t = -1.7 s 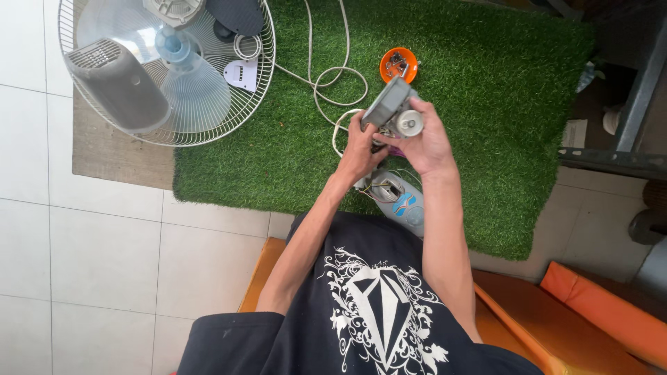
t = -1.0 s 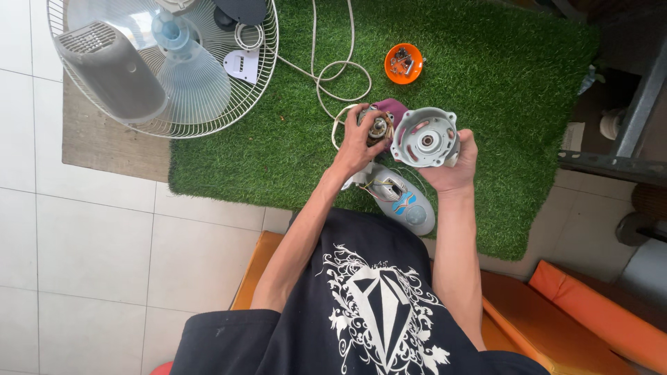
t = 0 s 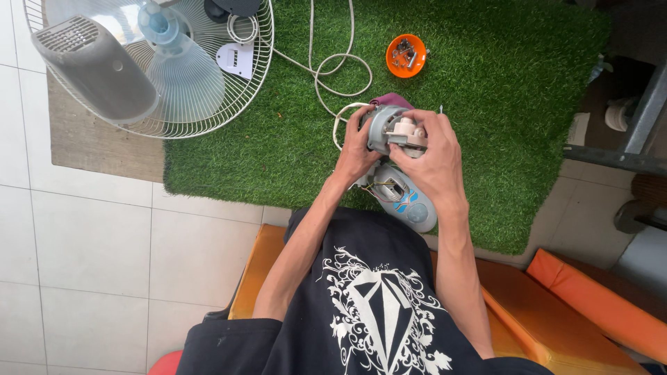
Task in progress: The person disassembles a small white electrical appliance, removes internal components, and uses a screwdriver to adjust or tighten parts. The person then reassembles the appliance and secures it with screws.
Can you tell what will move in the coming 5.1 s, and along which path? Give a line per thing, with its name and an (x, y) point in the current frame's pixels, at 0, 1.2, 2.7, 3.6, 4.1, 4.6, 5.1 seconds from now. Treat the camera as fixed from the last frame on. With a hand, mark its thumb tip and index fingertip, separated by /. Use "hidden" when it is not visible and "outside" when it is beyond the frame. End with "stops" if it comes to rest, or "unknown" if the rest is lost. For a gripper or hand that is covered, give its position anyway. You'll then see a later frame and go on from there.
grey motor end cover with white gearbox: (396, 131) (399, 136) (389, 140) (383, 141) (383, 144) (384, 144) (420, 142)
fan motor with copper windings: (369, 127) (378, 133) (374, 126) (374, 125) (374, 126) (377, 126) (388, 135)
left hand: (389, 150)/(381, 115) (390, 156)/(380, 116) (377, 144)/(358, 108) (371, 142)/(352, 119) (371, 141)/(360, 122) (369, 144)/(356, 118) (397, 155)/(384, 116)
right hand: (393, 147)/(409, 117) (401, 154)/(412, 130) (397, 156)/(423, 123) (390, 144)/(394, 127) (396, 150)/(392, 125) (397, 147)/(392, 126) (434, 132)/(411, 127)

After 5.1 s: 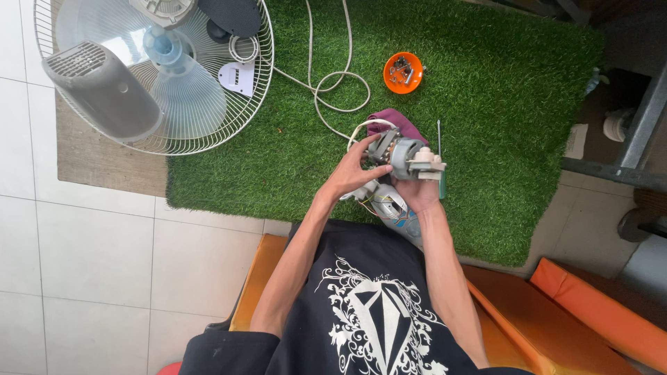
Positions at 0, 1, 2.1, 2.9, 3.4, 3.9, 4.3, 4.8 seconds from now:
grey motor end cover with white gearbox: (413, 159) (398, 168) (394, 154) (418, 158) (422, 169) stops
fan motor with copper windings: (384, 150) (387, 142) (374, 136) (365, 123) (358, 135) (367, 138) (361, 140) (363, 132)
left hand: (392, 170)/(380, 132) (386, 174)/(373, 126) (387, 169)/(362, 113) (370, 146)/(360, 107) (361, 153)/(343, 115) (368, 148)/(359, 120) (375, 156)/(347, 121) (352, 136)/(343, 121)
right hand: (429, 147)/(406, 141) (412, 170)/(402, 143) (409, 135)/(389, 130) (406, 167)/(426, 132) (403, 127)/(396, 114) (381, 141)/(375, 127) (389, 127)/(370, 121) (367, 132)/(377, 125)

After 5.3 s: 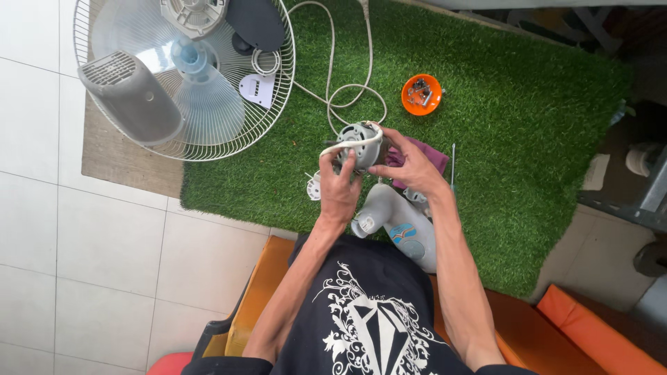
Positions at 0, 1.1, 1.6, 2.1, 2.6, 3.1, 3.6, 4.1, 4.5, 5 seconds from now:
fan motor with copper windings: (359, 146) (368, 153) (394, 163) (386, 168) (393, 161) (390, 163) (386, 165) (385, 166) (386, 167) (372, 155)
left hand: (358, 177)/(352, 152) (378, 178)/(346, 130) (400, 190)/(385, 138) (378, 133)/(378, 142) (395, 130)/(389, 135) (389, 131)/(385, 131) (384, 136)/(380, 136) (382, 142)/(379, 142) (384, 143)/(382, 143) (310, 148)/(346, 140)
right hand: (373, 174)/(375, 130) (391, 150)/(389, 139) (411, 134)/(396, 138) (410, 140)/(394, 148) (410, 142)/(400, 135) (411, 143)/(396, 139) (406, 145)/(392, 137) (405, 149)/(390, 144) (405, 151)/(392, 148) (392, 137)/(390, 144)

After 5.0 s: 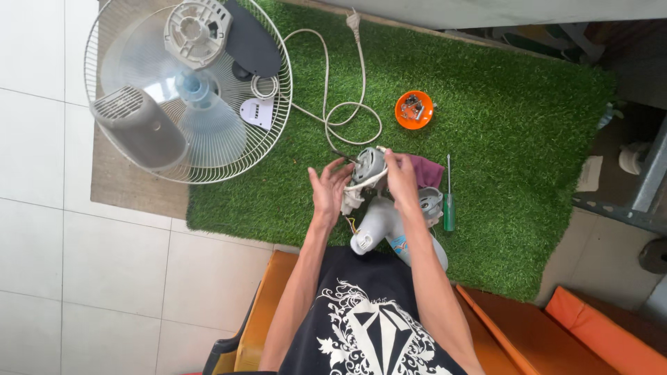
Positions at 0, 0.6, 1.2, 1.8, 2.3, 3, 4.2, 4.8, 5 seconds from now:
grey motor end cover with white gearbox: (429, 203) (429, 203) (429, 203) (429, 203) (429, 203) (430, 199) (397, 194) (369, 196) (374, 191)
fan motor with copper windings: (370, 169) (382, 154) (352, 153) (355, 179) (349, 184) (353, 180) (363, 187) (355, 187) (358, 183)
left hand: (309, 164)/(344, 155) (379, 179)/(362, 147) (358, 173)/(335, 158) (348, 193)/(336, 169) (361, 198)/(353, 165) (363, 198)/(354, 161) (375, 208)/(366, 165) (380, 212)/(368, 167) (376, 209)/(361, 159)
right hand: (388, 151)/(387, 157) (396, 178)/(399, 157) (389, 168)/(386, 149) (362, 185)/(368, 180) (346, 190)/(349, 181) (438, 206)/(441, 198) (408, 202)/(415, 193) (376, 194)/(384, 188) (382, 188)/(388, 185)

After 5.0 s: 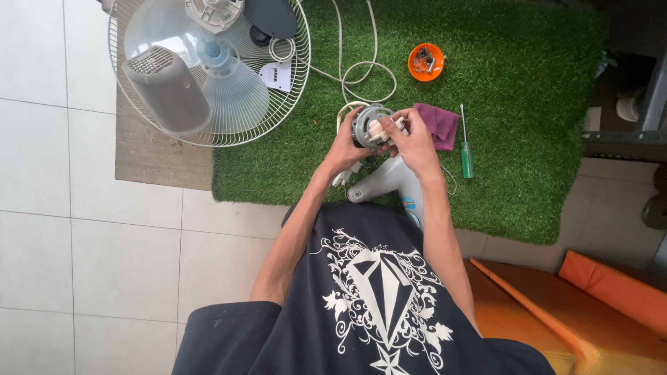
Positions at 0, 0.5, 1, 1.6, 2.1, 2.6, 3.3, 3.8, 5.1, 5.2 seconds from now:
grey motor end cover with white gearbox: (376, 128) (400, 121) (396, 127) (380, 143) (371, 145) (367, 148) (360, 145) stops
left hand: (380, 154)/(362, 105) (370, 145)/(371, 109) (370, 144)/(370, 112) (366, 130)/(360, 121) (352, 126)/(356, 117) (347, 130)/(353, 119) (346, 122)/(353, 116) (355, 124)/(349, 118) (349, 130)/(351, 120) (348, 128)/(350, 122)
right hand: (384, 121)/(390, 122) (405, 114)/(412, 115) (395, 136)/(408, 121) (376, 162)/(392, 128) (377, 160)/(396, 131) (390, 137)/(388, 124) (376, 134)/(377, 119) (374, 136)/(376, 121) (380, 131)/(372, 128) (379, 131)/(371, 128)

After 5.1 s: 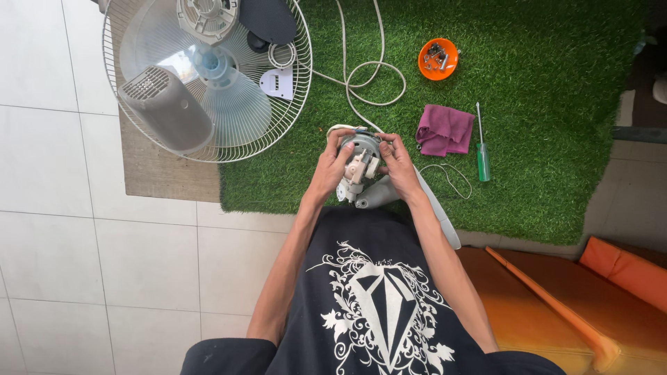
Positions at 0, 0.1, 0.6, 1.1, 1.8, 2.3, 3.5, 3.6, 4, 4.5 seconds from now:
grey motor end cover with white gearbox: (360, 159) (360, 159) (362, 161) (362, 160) (360, 160) (368, 147) (377, 139) (379, 140) (387, 142) (389, 145)
fan motor with copper windings: (359, 136) (359, 136) (362, 138) (362, 137) (358, 137) (359, 132) (365, 143) stops
left hand: (351, 144)/(353, 133) (349, 143)/(352, 135) (351, 147)/(354, 136) (351, 145)/(356, 134) (352, 143)/(350, 137) (364, 127)/(365, 122) (369, 121)/(374, 121) (361, 114)/(373, 120) (358, 115)/(377, 120) (367, 119)/(380, 124)
right hand: (384, 143)/(376, 138) (383, 143)/(376, 137) (388, 149)/(378, 139) (388, 145)/(377, 137) (383, 140)/(374, 137) (365, 177)/(390, 127) (372, 169)/(386, 119) (370, 169)/(390, 117) (362, 167)/(394, 124) (364, 166)/(395, 131)

